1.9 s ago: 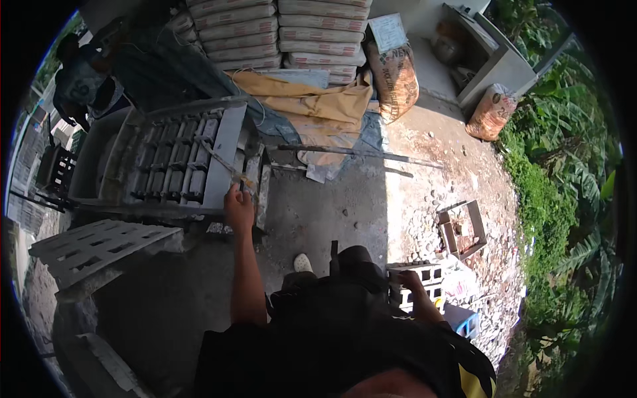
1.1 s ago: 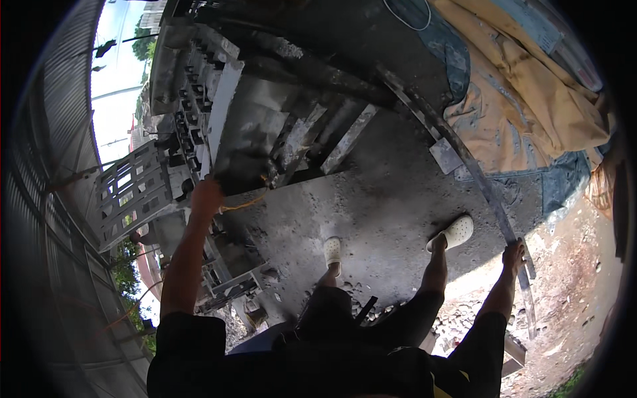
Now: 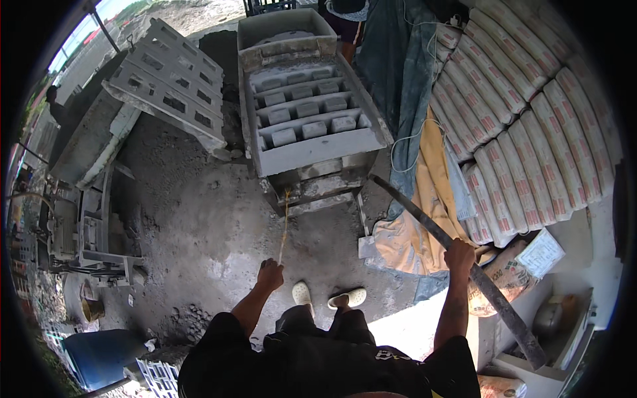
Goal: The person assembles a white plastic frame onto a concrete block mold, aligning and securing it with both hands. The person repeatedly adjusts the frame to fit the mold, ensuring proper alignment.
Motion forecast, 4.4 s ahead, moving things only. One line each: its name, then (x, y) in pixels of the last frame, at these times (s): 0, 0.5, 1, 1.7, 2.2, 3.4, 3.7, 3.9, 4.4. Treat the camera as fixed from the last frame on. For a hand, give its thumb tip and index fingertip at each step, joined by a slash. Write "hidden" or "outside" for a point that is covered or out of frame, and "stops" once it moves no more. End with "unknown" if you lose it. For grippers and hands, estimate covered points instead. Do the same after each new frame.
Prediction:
white ladder-shaped frame tool with crossbar handle: hidden hidden hidden (210, 350) (210, 350) (207, 353) (199, 351) (183, 359) (217, 284)
long metal lever bar: (460, 255) (387, 24) stops
left hand: (278, 272)/(279, 269) (250, 352)/(250, 351) (306, 337)/(301, 334) (333, 366)/(334, 364) (307, 369)/(308, 366) (190, 370)/(187, 369) (178, 378)/(176, 377) (164, 379)/(161, 376) (191, 290)/(201, 301)
right hand: (452, 249)/(455, 250) (304, 231)/(298, 213) (403, 272)/(405, 271) (310, 254)/(310, 255) (308, 249)/(305, 246) (300, 286)/(303, 284) (285, 300)/(290, 299) (280, 308)/(285, 306) (344, 301)/(348, 295)

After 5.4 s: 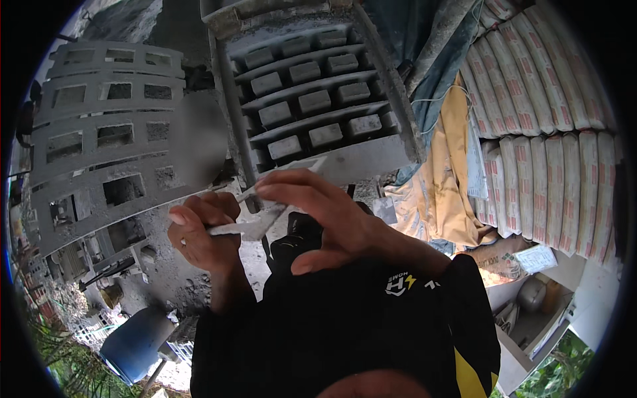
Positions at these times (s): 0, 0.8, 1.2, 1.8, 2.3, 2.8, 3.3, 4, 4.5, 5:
white ladder-shaped frame tool with crossbar handle: (267, 207) (319, 170) (330, 172) (370, 133) (325, 144) (253, 184) (279, 193) (281, 185) (238, 176) (271, 158)
left hand: (162, 217)/(215, 226) (310, 124)/(318, 151) (333, 134)/(335, 154) (373, 112)/(374, 126) (329, 133)/(338, 127) (239, 171)/(249, 160) (251, 184)/(263, 175) (247, 165)/(257, 160) (151, 175)/(170, 154) (245, 123)/(257, 117)
right hand: (287, 256)/(277, 196) (329, 137)/(334, 152) (344, 139)/(347, 151) (380, 108)/(376, 122) (343, 129)/(342, 142) (260, 175)/(268, 177) (273, 193)/(284, 185) (259, 178)/(275, 174) (209, 213)/(221, 187) (267, 120)/(278, 130)

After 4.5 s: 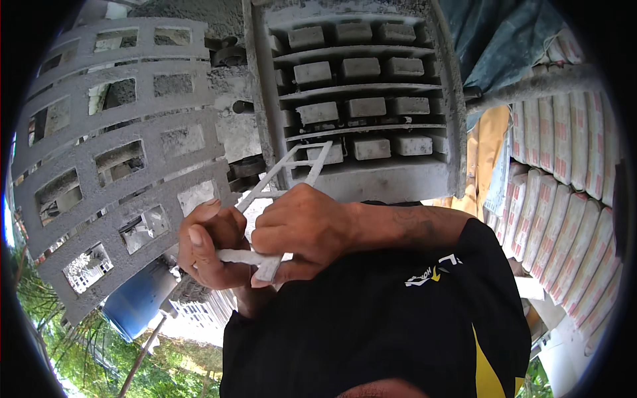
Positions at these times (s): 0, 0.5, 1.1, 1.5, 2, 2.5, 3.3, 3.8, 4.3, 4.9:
white ladder-shaped frame tool with crossbar handle: (279, 196) (312, 154) (340, 155) (341, 156) (363, 150) (365, 151) (372, 152) (377, 144) (350, 128) (331, 137)
left hand: (188, 237)/(208, 204) (297, 140)/(309, 128) (339, 159)/(331, 175) (337, 157)/(330, 173) (359, 149)/(350, 164) (365, 147)/(358, 163) (376, 149)/(365, 164) (378, 142)/(369, 154) (341, 123)/(334, 138) (318, 128)/(317, 142)
right hand: (265, 282)/(275, 247) (323, 138)/(332, 149) (353, 162)/(358, 169) (353, 159)/(361, 167) (370, 149)/(375, 159) (377, 146)/(380, 156) (387, 148)/(387, 156) (382, 137)/(377, 144) (353, 121)/(359, 137) (335, 132)/(333, 139)

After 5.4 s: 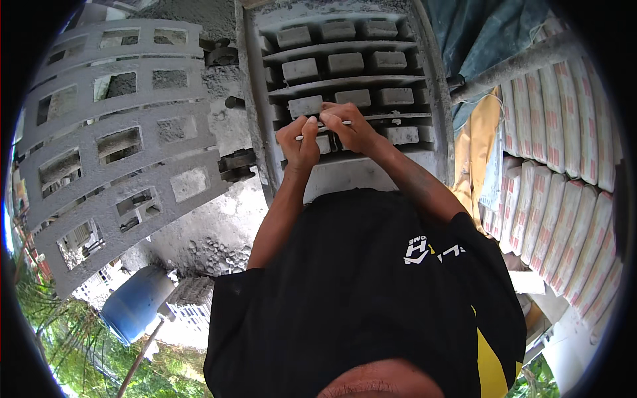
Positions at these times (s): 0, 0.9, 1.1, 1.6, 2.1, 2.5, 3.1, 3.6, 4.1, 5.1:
white ladder-shaped frame tool with crossbar handle: (320, 127) (350, 143) (335, 146) (354, 141) (356, 146) (373, 130) (398, 122) (393, 112) (404, 124) (412, 130)
left hand: (309, 122)/(310, 134) (343, 124)/(333, 141) (328, 130)/(330, 144) (338, 127)/(347, 133) (348, 130)/(350, 137) (369, 125)/(367, 130) (389, 112)/(387, 122) (386, 102)/(383, 113) (394, 118)/(390, 129) (408, 121)/(401, 136)
right hand: (325, 121)/(332, 127) (358, 128)/(365, 140) (345, 133)/(350, 143) (361, 132)/(359, 139) (369, 135)/(363, 141) (379, 125)/(373, 131) (404, 109)/(407, 120) (400, 99)/(401, 113) (410, 112)/(411, 123) (423, 117)/(423, 128)

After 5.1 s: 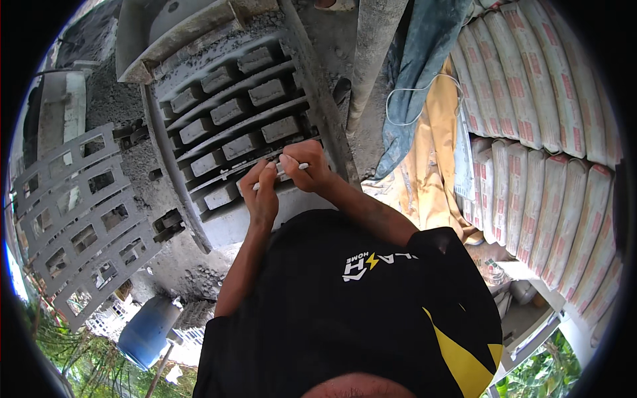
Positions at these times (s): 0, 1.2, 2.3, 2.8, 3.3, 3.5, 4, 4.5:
white ladder-shaped frame tool with crossbar handle: (280, 171) (262, 170) (267, 190) (288, 165) (193, 204) (174, 208) (182, 193) (230, 153)
left hand: (274, 164)/(273, 180) (252, 164)/(255, 170) (262, 174)/(270, 180) (276, 162)/(281, 172) (127, 280)/(153, 276) (122, 279)/(145, 277) (170, 175)/(181, 185) (214, 150)/(217, 161)
right hand: (285, 156)/(294, 164) (262, 153)/(267, 162) (276, 172)/(287, 178) (288, 160)/(289, 168) (162, 300)/(172, 269) (151, 294)/(159, 268) (173, 181)/(191, 187) (230, 149)/(234, 152)

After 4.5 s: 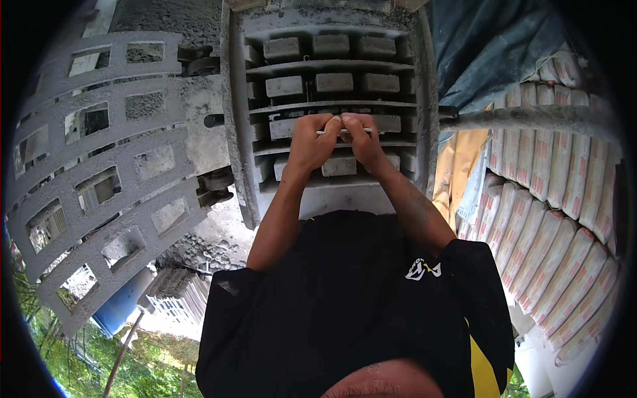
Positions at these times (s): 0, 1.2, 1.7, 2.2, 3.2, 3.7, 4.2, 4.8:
white ladder-shaped frame tool with crossbar handle: (343, 130) (224, 243) (297, 194) (317, 190) (312, 189) (300, 194) (297, 200) (268, 206)
left hand: (332, 122)/(325, 134) (113, 309)/(161, 307) (285, 181)/(283, 195) (312, 179)/(306, 194) (299, 188)/(299, 190) (290, 193)/(288, 197) (285, 195)/(277, 206) (255, 202)/(253, 210)
right hand: (342, 126)/(339, 129) (430, 148)/(386, 113) (475, 146)/(452, 137) (405, 163)/(397, 152) (321, 191)/(316, 181) (316, 195)/(311, 184) (305, 199)/(302, 188) (291, 207)/(278, 199)

